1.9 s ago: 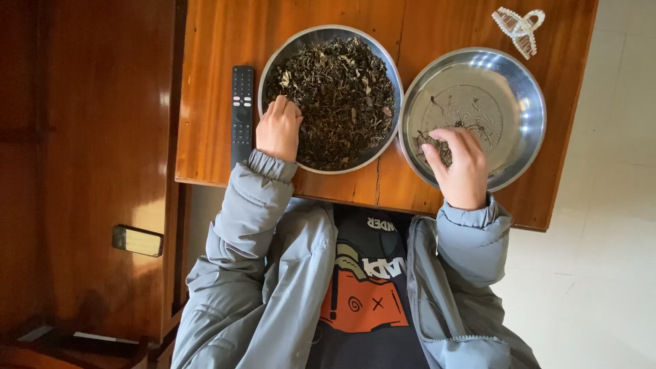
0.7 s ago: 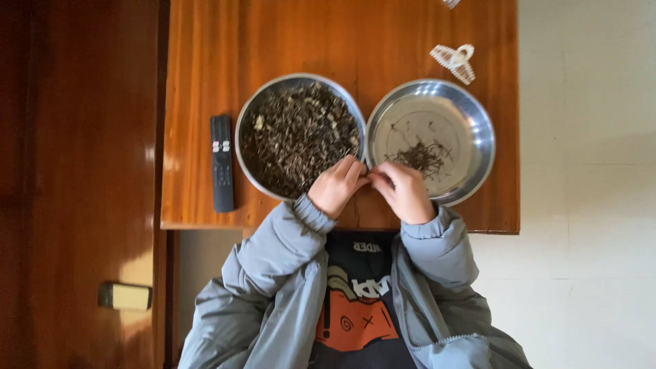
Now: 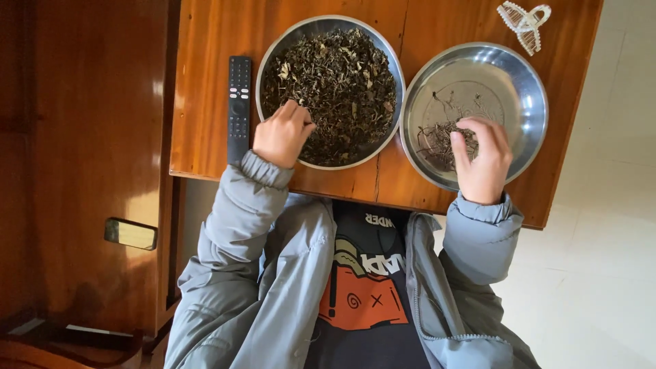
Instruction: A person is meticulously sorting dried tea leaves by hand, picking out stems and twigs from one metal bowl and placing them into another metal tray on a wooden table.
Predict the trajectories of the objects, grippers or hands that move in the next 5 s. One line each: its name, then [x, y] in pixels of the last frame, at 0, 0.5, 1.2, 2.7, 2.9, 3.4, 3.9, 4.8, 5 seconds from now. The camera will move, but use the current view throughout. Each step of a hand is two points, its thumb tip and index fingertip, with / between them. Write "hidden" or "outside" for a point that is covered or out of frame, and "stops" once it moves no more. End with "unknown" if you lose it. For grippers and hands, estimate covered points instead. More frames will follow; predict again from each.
dried tea stem: hidden hidden hidden hidden hidden hidden [354, 110] [402, 141] [434, 136]
left hand: [314, 123]/[304, 122] [318, 125]/[310, 119] [343, 109]/[331, 114] [341, 124]/[331, 102] [330, 122]/[325, 109] [329, 111]/[323, 111] [351, 113]/[355, 113] [399, 144]/[394, 140] [371, 120]/[367, 121]
right hand: [460, 127]/[460, 122] [442, 134]/[446, 127] [406, 139]/[412, 133] [459, 131]/[460, 140] [455, 133]/[463, 141] [444, 134]/[449, 138] [401, 136]/[401, 132] [411, 145]/[409, 142] [438, 134]/[437, 133]

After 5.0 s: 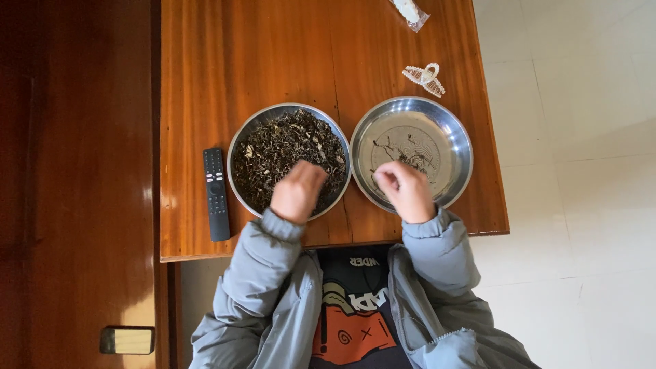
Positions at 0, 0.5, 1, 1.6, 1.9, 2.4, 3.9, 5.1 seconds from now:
left hand: [325, 173]/[322, 175] [292, 172]/[291, 166] [294, 170]/[286, 169] [285, 159]/[278, 158] [295, 170]/[289, 164] [289, 167]/[292, 162] [294, 172]/[297, 162] [302, 162]/[299, 157]
right hand: [380, 172]/[379, 171] [394, 170]/[397, 162] [386, 174]/[389, 167] [384, 171]/[386, 166] [382, 171]/[385, 167] [381, 176]/[384, 169] [379, 186]/[382, 180] [408, 170]/[410, 169]

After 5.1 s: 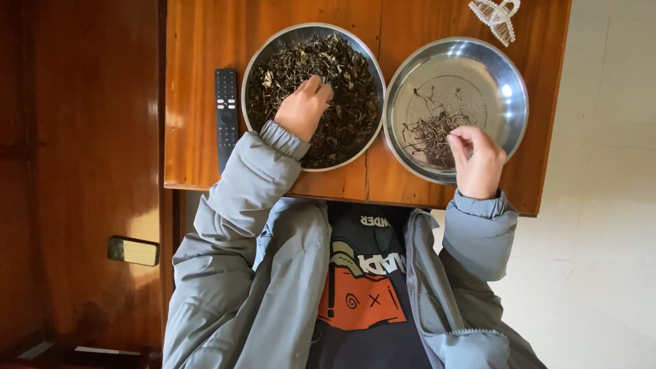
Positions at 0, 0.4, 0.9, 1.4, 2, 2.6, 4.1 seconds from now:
dried tea stem: hidden hidden hidden hidden [365, 137] [419, 134] hidden
left hand: [329, 104]/[326, 98] [325, 94]/[328, 92] [324, 94]/[323, 97] [322, 99]/[323, 96] [365, 139]/[359, 139] [328, 120]/[320, 122] [294, 108]/[288, 105]
right hand: [450, 134]/[453, 133] [448, 132]/[452, 130] [441, 136]/[445, 133] [433, 133]/[434, 132] [367, 140]/[370, 134] [421, 133]/[423, 132] [431, 128]/[441, 124]

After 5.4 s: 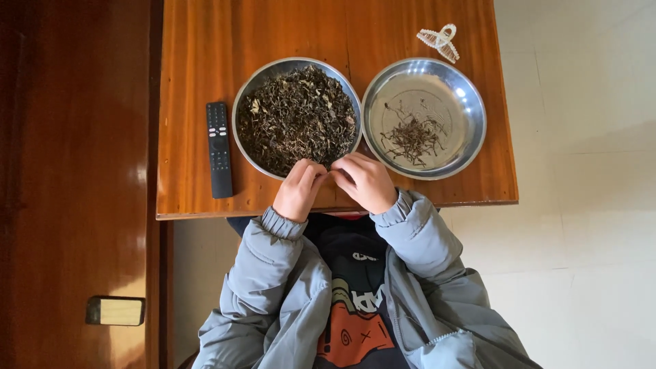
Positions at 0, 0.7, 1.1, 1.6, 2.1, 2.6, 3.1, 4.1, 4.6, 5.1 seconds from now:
dried tea stem: hidden hidden hidden hidden hidden hidden [298, 128] [324, 127] [330, 126] [349, 128]
left hand: [326, 172]/[325, 169] [289, 134]/[286, 132] [298, 125]/[298, 123] [294, 126]/[294, 126] [291, 134]/[293, 132] [292, 132]/[295, 131] [299, 130]/[296, 129] [323, 134]/[322, 131] [327, 130]/[327, 124] [345, 131]/[346, 129]
right hand: [332, 170]/[333, 170] [421, 143]/[422, 144] [423, 170]/[428, 169] [417, 165]/[420, 164] [393, 137]/[393, 135] [377, 121]/[381, 116] [356, 121]/[356, 116] [329, 128]/[323, 121] [336, 126]/[330, 115] [355, 127]/[351, 117]

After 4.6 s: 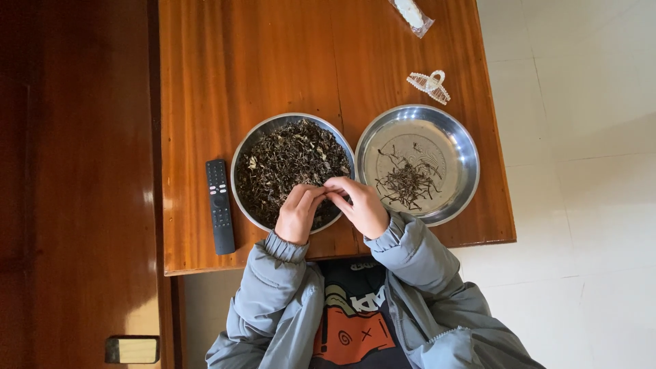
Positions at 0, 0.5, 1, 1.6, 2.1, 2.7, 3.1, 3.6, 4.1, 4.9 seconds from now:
dried tea stem: [326, 191] [344, 192] [399, 178] [408, 176] hidden hidden hidden hidden hidden hidden
left hand: [323, 193]/[323, 188] [340, 193]/[341, 191] [383, 185]/[380, 184] [399, 186]/[393, 184] [321, 185]/[306, 182] [295, 192]/[291, 185] [296, 192]/[291, 181] [291, 184]/[281, 175] [294, 179]/[287, 178] [297, 193]/[291, 186]
right hand: [331, 191]/[325, 183] [350, 192]/[346, 185] [406, 178]/[402, 174] [414, 177]/[412, 175] [409, 177]/[409, 174] [404, 178]/[401, 174] [402, 175]/[401, 174] [391, 177]/[392, 174] [390, 178]/[391, 176] [385, 179]/[386, 176]

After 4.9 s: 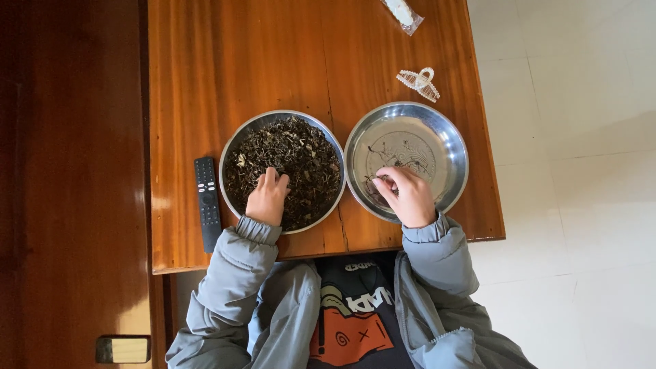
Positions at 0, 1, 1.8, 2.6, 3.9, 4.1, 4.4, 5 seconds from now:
dried tea stem: hidden hidden [328, 186] [356, 185] hidden hidden hidden hidden
left hand: [290, 192]/[284, 185] [286, 184]/[286, 184] [325, 188]/[326, 190] [354, 186]/[353, 187] [263, 146]/[252, 145] [268, 154]/[255, 147] [267, 153]/[259, 151] [268, 154]/[266, 149]
right hand: [377, 177]/[378, 174] [358, 183]/[359, 178] [332, 189]/[329, 184] [363, 185]/[361, 183] [397, 173]/[405, 176] [394, 174]/[401, 177] [391, 174]/[398, 177] [387, 178]/[393, 176]

